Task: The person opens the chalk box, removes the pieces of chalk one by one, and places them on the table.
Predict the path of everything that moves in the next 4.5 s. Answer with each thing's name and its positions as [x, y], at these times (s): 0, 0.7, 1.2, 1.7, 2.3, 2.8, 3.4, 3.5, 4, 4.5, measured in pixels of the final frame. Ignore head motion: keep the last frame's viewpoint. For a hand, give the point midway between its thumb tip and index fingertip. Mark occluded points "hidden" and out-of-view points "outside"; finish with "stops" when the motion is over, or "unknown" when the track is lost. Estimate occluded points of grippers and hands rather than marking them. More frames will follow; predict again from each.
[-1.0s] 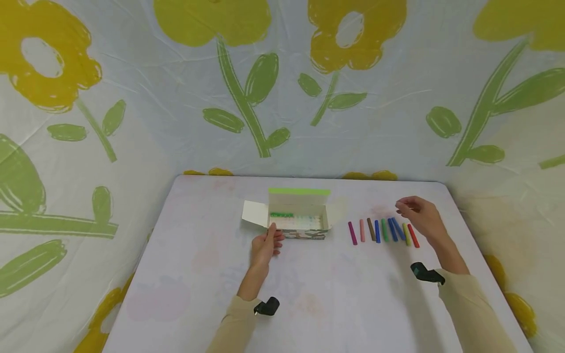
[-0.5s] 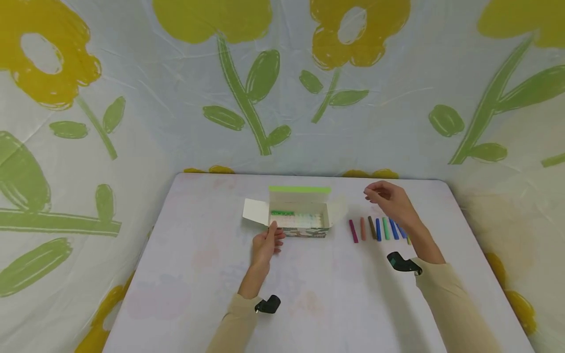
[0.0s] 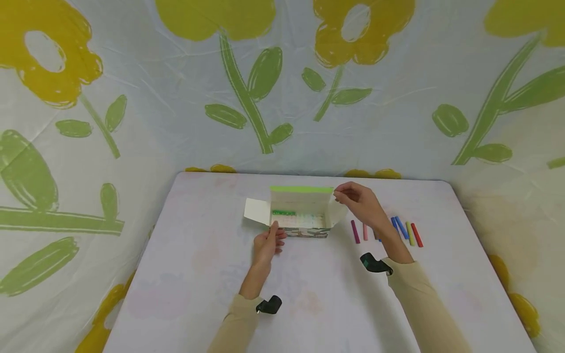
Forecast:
light green chalk stick: [283, 213] [283, 213] [283, 213] [280, 215] [282, 214] [282, 213] [304, 206] [307, 204] [342, 199] [380, 203]
right hand: [346, 193] [307, 206] [293, 213] [292, 218] [293, 217] [296, 216] [313, 210] [317, 209] [352, 199] [391, 202]

